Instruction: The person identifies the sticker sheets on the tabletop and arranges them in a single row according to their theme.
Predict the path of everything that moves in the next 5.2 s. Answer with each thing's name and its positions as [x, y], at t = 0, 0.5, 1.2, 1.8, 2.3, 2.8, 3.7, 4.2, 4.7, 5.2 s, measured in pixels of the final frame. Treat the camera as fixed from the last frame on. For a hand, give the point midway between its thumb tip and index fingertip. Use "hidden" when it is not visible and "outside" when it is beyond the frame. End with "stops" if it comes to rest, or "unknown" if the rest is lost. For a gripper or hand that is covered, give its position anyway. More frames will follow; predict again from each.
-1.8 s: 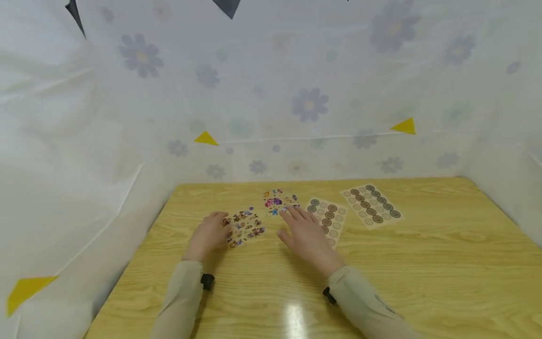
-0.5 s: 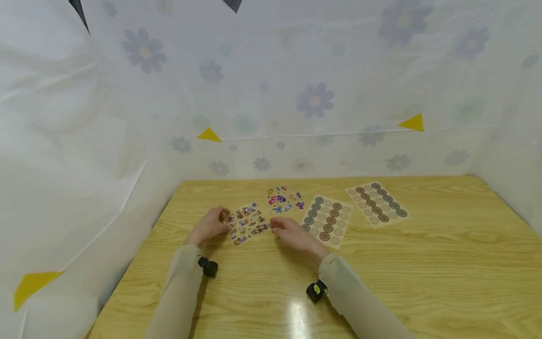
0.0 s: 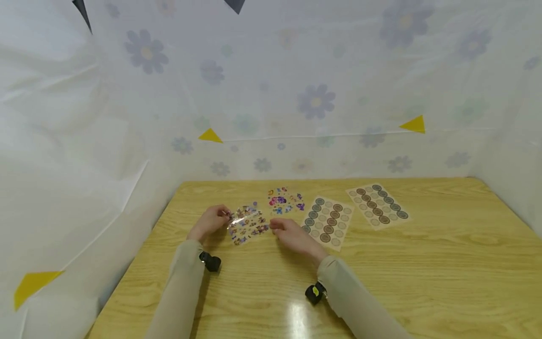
clear cartoon puppy sticker sheet: [247, 223] [250, 223] [251, 231] [259, 235] [270, 247] [271, 254] [263, 260] stops
left hand: [232, 219] [235, 215] [235, 216] [243, 219] [251, 231] [254, 237] [252, 239] [249, 239] [249, 238] [251, 232]
right hand: [275, 225] [275, 225] [272, 233] [282, 239] [294, 252] [296, 261] [292, 271] [286, 294] [286, 293] [291, 277]

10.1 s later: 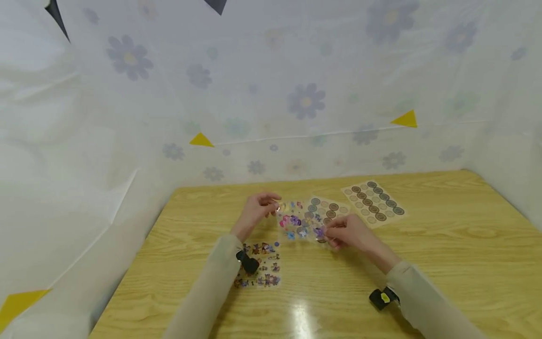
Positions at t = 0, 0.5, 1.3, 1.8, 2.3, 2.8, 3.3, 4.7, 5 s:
clear colorful pony sticker sheet: [301, 221] [306, 237] [308, 245] [311, 252] [313, 261] stops
left hand: [282, 202] [288, 218] [289, 225] [293, 231] [294, 240] [293, 240] [293, 242] [296, 225] [307, 225]
right hand: [326, 232] [334, 251] [334, 252] [339, 256] [341, 261] [339, 261] [339, 260] [350, 222] [344, 212]

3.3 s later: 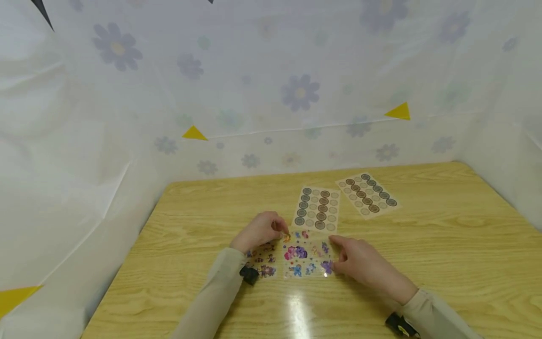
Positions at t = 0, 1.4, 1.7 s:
left hand: [287, 235] [290, 218] [301, 218]
right hand: [333, 252] [344, 215] [338, 205]

